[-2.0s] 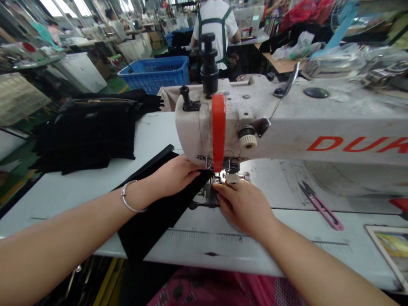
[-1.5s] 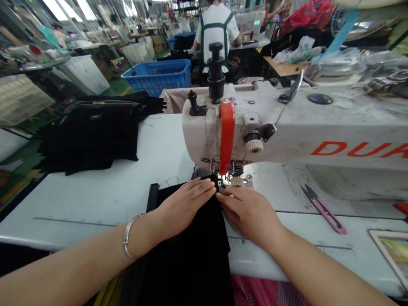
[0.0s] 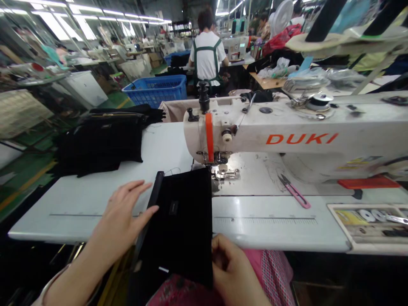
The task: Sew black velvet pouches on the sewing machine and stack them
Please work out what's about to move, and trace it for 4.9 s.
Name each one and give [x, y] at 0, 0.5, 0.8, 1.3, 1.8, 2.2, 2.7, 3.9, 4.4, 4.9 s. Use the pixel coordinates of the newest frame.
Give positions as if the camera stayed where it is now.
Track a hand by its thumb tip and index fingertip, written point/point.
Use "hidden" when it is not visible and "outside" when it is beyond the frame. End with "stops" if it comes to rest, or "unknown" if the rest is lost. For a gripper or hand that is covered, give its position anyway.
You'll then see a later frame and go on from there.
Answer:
black velvet zipper pouch: [178, 223] [181, 220] [181, 219] [181, 219] [182, 217] [181, 209] [183, 189] [185, 154] [185, 149] [173, 199]
left hand: [160, 215]/[157, 190] [198, 282]/[211, 273] [200, 283]/[213, 277] [201, 286]/[211, 281] [202, 278]/[213, 280] [201, 237]/[219, 220] [203, 238]/[212, 238] [205, 180]/[211, 181] [203, 171]/[208, 173] [202, 188]/[208, 181]
right hand: [200, 259]/[211, 260] [209, 283]/[209, 275] [207, 288]/[209, 291] [214, 276]/[216, 298] [224, 282]/[215, 279] [215, 261]/[210, 266] [216, 236]/[209, 234] [218, 194]/[211, 184] [217, 190]/[210, 182] [217, 190]/[210, 184]

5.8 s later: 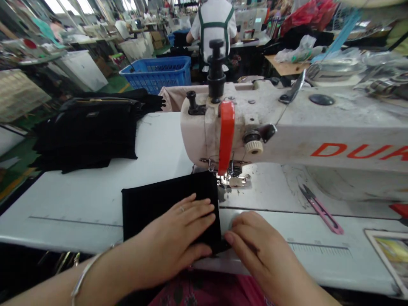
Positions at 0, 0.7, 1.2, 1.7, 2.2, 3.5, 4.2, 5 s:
black velvet zipper pouch: [169, 212] [171, 217] [174, 193] [174, 169] [179, 153] [172, 159] [169, 161] [166, 200]
left hand: [208, 242]/[218, 215] [208, 261]/[221, 238] [207, 235]/[217, 219] [207, 203]/[216, 191] [202, 189]/[209, 184] [211, 178]/[214, 185] [209, 178]/[213, 182] [179, 258]/[190, 233]
right hand: [227, 233]/[230, 245] [231, 241]/[227, 245] [233, 213]/[217, 208] [230, 200]/[217, 189] [235, 189]/[232, 188] [228, 191]/[219, 188] [227, 191]/[216, 186] [229, 210]/[210, 201]

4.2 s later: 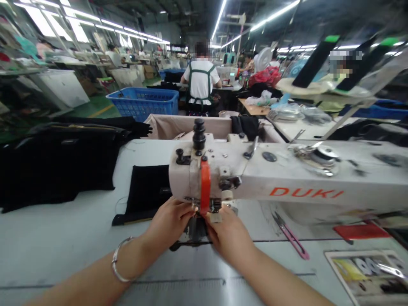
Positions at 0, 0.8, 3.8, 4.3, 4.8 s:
black velvet zipper pouch: [152, 192] [143, 239] hidden hidden hidden
black velvet zipper pouch: [73, 156] [73, 156] [73, 156] [65, 154] [142, 261]
left hand: [192, 209]/[196, 213] outside/[168, 280] [89, 187]/[94, 173] [23, 130]/[31, 127] [137, 267]/[142, 229]
right hand: [210, 223]/[199, 218] [211, 245]/[192, 237] unknown

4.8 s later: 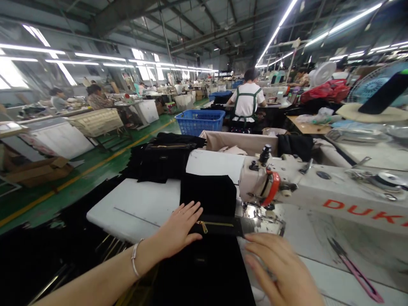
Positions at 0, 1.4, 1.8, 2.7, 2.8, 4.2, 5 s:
black velvet zipper pouch: [205, 234] [226, 268] [222, 274] [222, 269] [222, 269] [215, 272] [213, 227]
left hand: [203, 236]/[206, 212] [219, 248]/[220, 247] [222, 252]/[222, 252] [221, 242]/[222, 244] [219, 243]/[221, 245] [221, 247]/[215, 238] [242, 197]/[241, 195]
right hand: [247, 262]/[242, 250] [256, 270]/[259, 279] [246, 263]/[244, 263] [244, 253]/[243, 259] [244, 253]/[246, 262] [235, 252]/[232, 259] [245, 230]/[236, 223]

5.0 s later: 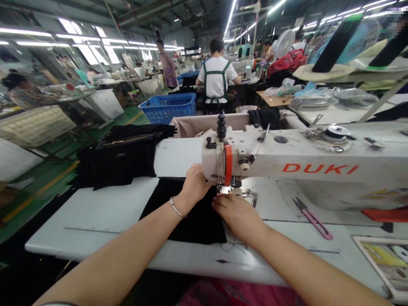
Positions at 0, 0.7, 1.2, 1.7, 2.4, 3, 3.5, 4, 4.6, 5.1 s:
black velvet zipper pouch: [190, 217] [187, 217] [189, 214] [189, 213] [190, 212] [189, 210] [187, 209] [190, 208] stops
left hand: [216, 180]/[215, 178] [207, 203]/[218, 193] [207, 203]/[220, 195] [210, 204]/[222, 196] [210, 203]/[222, 196] [210, 209]/[223, 202] [221, 247]/[222, 215] [200, 227]/[215, 213] [193, 214]/[199, 205] [205, 213]/[210, 207]
right hand: [221, 212]/[211, 207] [222, 220]/[212, 212] [225, 217]/[214, 210] [226, 216]/[215, 210] [226, 216]/[216, 210] [226, 220]/[214, 212] [240, 198]/[239, 196] [233, 253]/[228, 246] [225, 247]/[221, 249] [214, 250]/[213, 251]

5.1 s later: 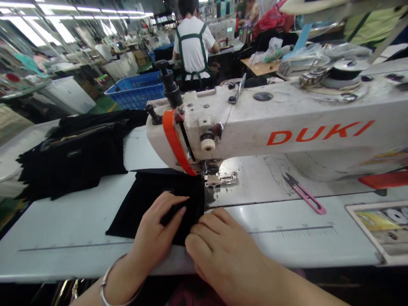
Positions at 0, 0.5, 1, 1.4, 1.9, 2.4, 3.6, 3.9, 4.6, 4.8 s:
black velvet zipper pouch: [163, 204] [165, 205] [164, 204] [162, 202] [163, 198] [164, 198] [164, 198] [164, 198] [163, 187] [163, 177]
left hand: [184, 208]/[190, 199] [183, 210]/[189, 207] [182, 233]/[205, 223] [190, 228]/[206, 222] [181, 227]/[207, 204] [195, 235]/[206, 230] [198, 237]/[207, 239] [200, 243]/[210, 241] [197, 223]/[207, 222] [198, 207]/[206, 207]
right hand: [193, 250]/[193, 252] [207, 252]/[206, 252] [206, 253]/[202, 254] [206, 252]/[201, 249] [207, 236]/[206, 241] [211, 245]/[209, 246] [221, 244]/[208, 241] [220, 245]/[210, 246] [216, 229]/[203, 222] [214, 214]/[202, 209]

